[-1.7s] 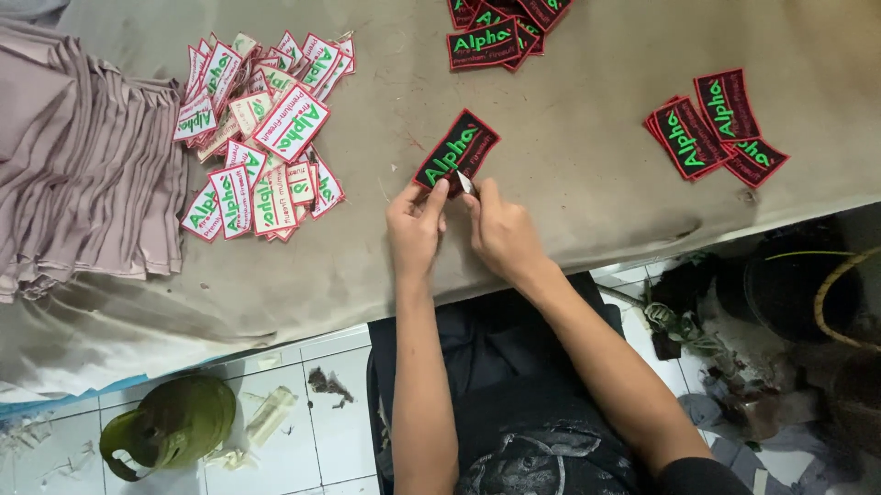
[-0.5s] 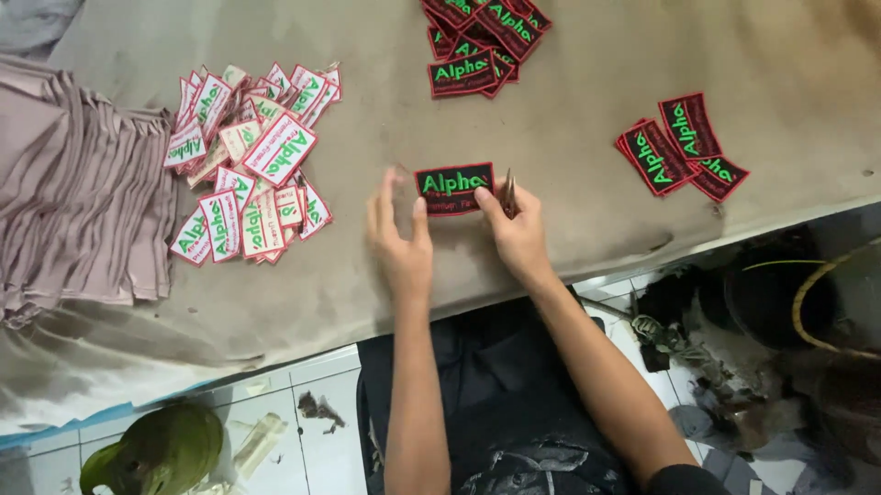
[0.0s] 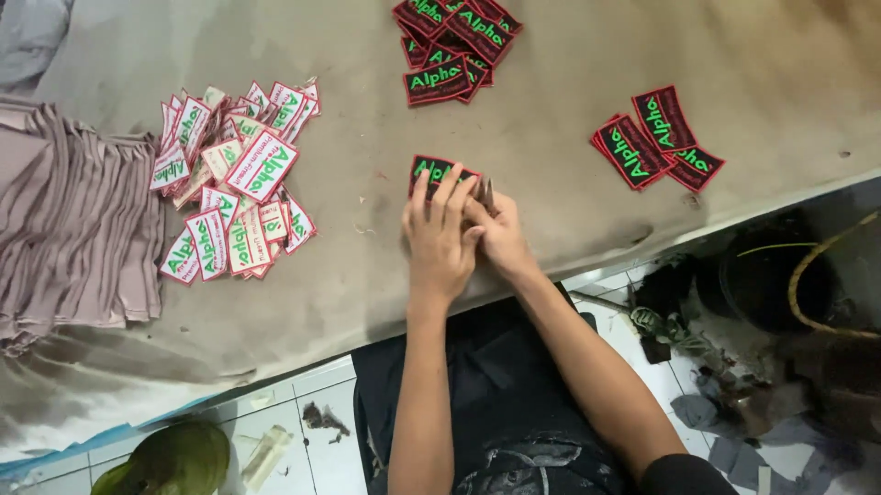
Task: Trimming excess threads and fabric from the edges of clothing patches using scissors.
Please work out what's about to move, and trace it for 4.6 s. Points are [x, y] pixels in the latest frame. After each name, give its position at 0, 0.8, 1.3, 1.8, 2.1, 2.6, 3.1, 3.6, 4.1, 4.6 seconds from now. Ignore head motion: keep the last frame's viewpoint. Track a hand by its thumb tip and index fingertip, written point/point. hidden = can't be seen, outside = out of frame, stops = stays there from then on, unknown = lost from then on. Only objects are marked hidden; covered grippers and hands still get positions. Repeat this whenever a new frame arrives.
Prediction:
small metal thread snips: [487, 197] [478, 218] [473, 240] [511, 272] [466, 331] [428, 361] [433, 367] [406, 366] [391, 380] [402, 377]
black Alpha patch with red border: [445, 183] [430, 209] [414, 239] [361, 278] [359, 343] [366, 345] [352, 363] [341, 360] stops
left hand: [486, 233]/[473, 177] [440, 231]/[420, 215] [421, 249]/[420, 246] [363, 297]/[362, 291] [372, 353]/[367, 388] [376, 356]/[387, 369] [370, 374]/[382, 386] [359, 365]/[372, 391] [369, 367]/[377, 403] [364, 367]/[378, 387]
right hand: [460, 196]/[460, 211] [430, 222]/[439, 222] [426, 245]/[432, 221] [452, 274]/[518, 218] [445, 355]/[470, 312] [417, 383]/[423, 351] [417, 395]/[427, 349] [398, 396]/[403, 360] [397, 417]/[395, 377] [401, 412]/[399, 377]

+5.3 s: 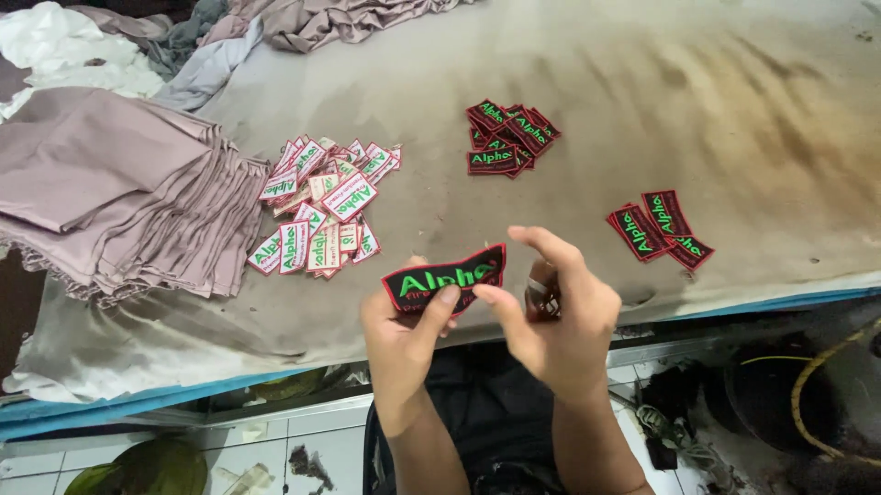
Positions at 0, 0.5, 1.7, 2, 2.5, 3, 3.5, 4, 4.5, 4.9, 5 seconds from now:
small metal thread snips: [541, 293] [543, 270] [551, 276] [565, 274] [550, 262] [477, 288] [479, 291] [475, 290] [455, 290] stops
black Alpha patch with red border: [445, 281] [438, 274] [456, 265] [466, 267] [462, 246] [461, 254] [465, 257] [463, 258] [439, 268] stops
left hand: [452, 288]/[447, 298] [426, 273]/[445, 286] [460, 290]/[426, 251] [365, 259]/[390, 242] [431, 269]/[435, 257] [430, 276]/[445, 276] [432, 282]/[450, 284] [429, 284]/[450, 281] [432, 282]/[441, 282] [432, 284]/[440, 292] [432, 287]/[440, 299]
right hand: [480, 281]/[517, 239] [490, 258]/[492, 253] [501, 256]/[506, 279] [514, 258]/[517, 280] [507, 254]/[543, 231] [475, 302]/[479, 275] [478, 307]/[480, 281] [471, 307]/[475, 282] [463, 305]/[462, 298] stops

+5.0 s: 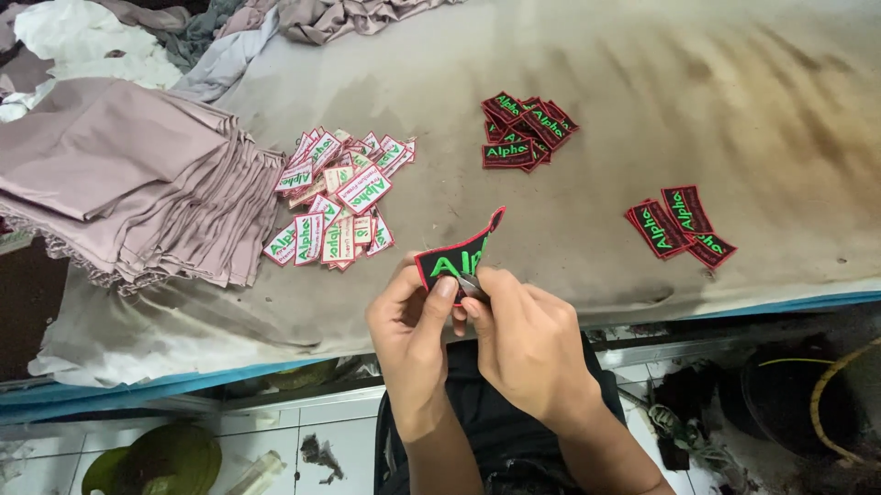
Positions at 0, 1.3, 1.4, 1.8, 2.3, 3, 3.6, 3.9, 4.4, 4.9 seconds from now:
small metal thread snips: [472, 286] [480, 280] [472, 279] [463, 275] [464, 274] [478, 255] [551, 194] [573, 135] [683, 232] [702, 246]
black Alpha patch with red border: [457, 261] [460, 251] [457, 252] [450, 248] [451, 249] [456, 238] [519, 191] [543, 123] [532, 132] [532, 132]
left hand: [449, 279]/[457, 291] [446, 277]/[459, 275] [444, 276]/[459, 272] [443, 273]/[451, 259] [446, 276]/[451, 260] [439, 264]/[446, 251] [461, 219]/[461, 219] [461, 229]/[466, 230] [460, 230]/[467, 231] [468, 231]/[471, 227]
right hand: [478, 302]/[475, 287] [476, 296]/[476, 277] [473, 296]/[471, 282] [465, 285]/[460, 282] [464, 286]/[468, 282] [473, 265]/[483, 265] [535, 188]/[549, 206] [558, 129]/[557, 138] [661, 232]/[700, 235] [669, 246]/[704, 256]

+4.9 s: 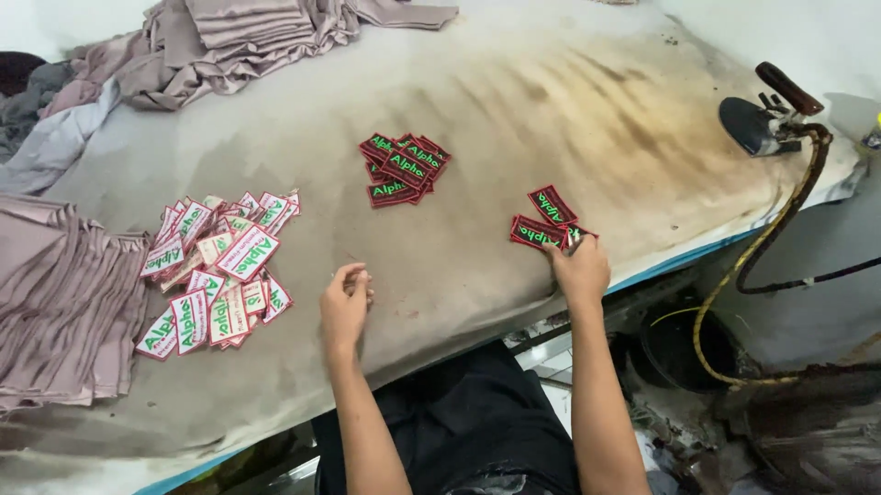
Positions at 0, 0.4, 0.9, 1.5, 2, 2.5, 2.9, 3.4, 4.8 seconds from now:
small metal thread snips: [570, 241] [578, 232] [462, 245] [467, 278] [464, 291] [467, 287] [455, 295] [456, 284] [369, 312]
black Alpha patch with red border: [540, 234] [550, 224] [448, 290] [354, 301] [342, 319] [340, 319] [330, 323] [343, 311] [363, 289]
left hand: [363, 274]/[366, 270] [376, 269]/[378, 265] [430, 285]/[416, 256] [344, 313]/[353, 302] [355, 313]/[362, 307] [348, 312]/[355, 316] [338, 315]/[343, 317] [309, 329]/[345, 310] [351, 329]/[344, 309]
right hand: [545, 246]/[574, 248] [568, 229]/[576, 238] [454, 251]/[440, 246] [413, 283]/[426, 270] [424, 265]/[409, 281] [420, 267]/[415, 266] [393, 297]/[408, 263] [409, 274]/[403, 274] [372, 330]/[389, 310]

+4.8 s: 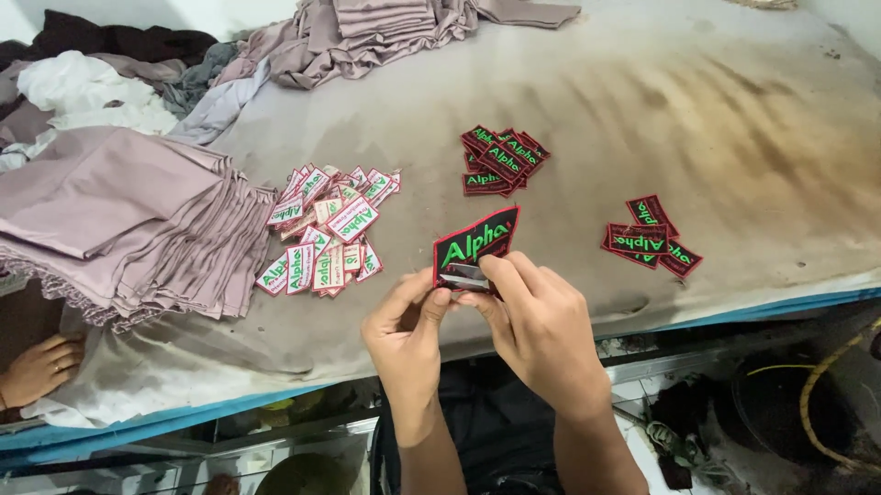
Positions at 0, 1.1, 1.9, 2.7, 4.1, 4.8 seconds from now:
small metal thread snips: [468, 276] [475, 274] [489, 276] [474, 284] [467, 284] [464, 273]
black Alpha patch with red border: [475, 247] [474, 248] [471, 255] [472, 257] [465, 280] [471, 254]
left hand: [448, 289]/[443, 271] [463, 291]/[471, 281] [452, 283]/[450, 281] [452, 288]/[451, 284] [445, 288]/[451, 284] [421, 278]/[430, 269]
right hand: [468, 292]/[486, 278] [481, 277]/[486, 274] [495, 292]/[501, 281] [489, 286]/[489, 288] [483, 283]/[483, 285] [472, 286]/[481, 273]

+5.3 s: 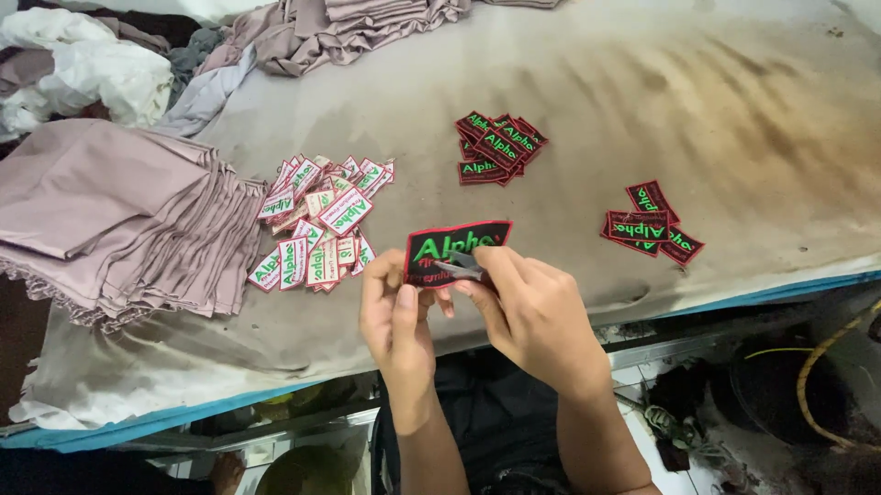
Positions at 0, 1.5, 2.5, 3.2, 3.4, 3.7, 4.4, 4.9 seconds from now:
small metal thread snips: [463, 267] [467, 276] [491, 261] [459, 265] [457, 267] [464, 265] [468, 271] [465, 273]
black Alpha patch with red border: [456, 253] [449, 285] [448, 281] [447, 253] [445, 257] stops
left hand: [405, 286]/[413, 257] [424, 290]/[443, 266] [413, 278]/[429, 256] [425, 273]/[433, 268] [429, 276]/[435, 271] [440, 275]/[446, 273] [428, 273]/[437, 265] [409, 276]/[428, 260]
right hand: [464, 282]/[471, 261] [475, 286]/[464, 279] [489, 273]/[499, 258] [460, 274]/[467, 261] [453, 281]/[464, 265] [462, 274]/[472, 261] [466, 283]/[475, 272] [465, 282]/[475, 272]

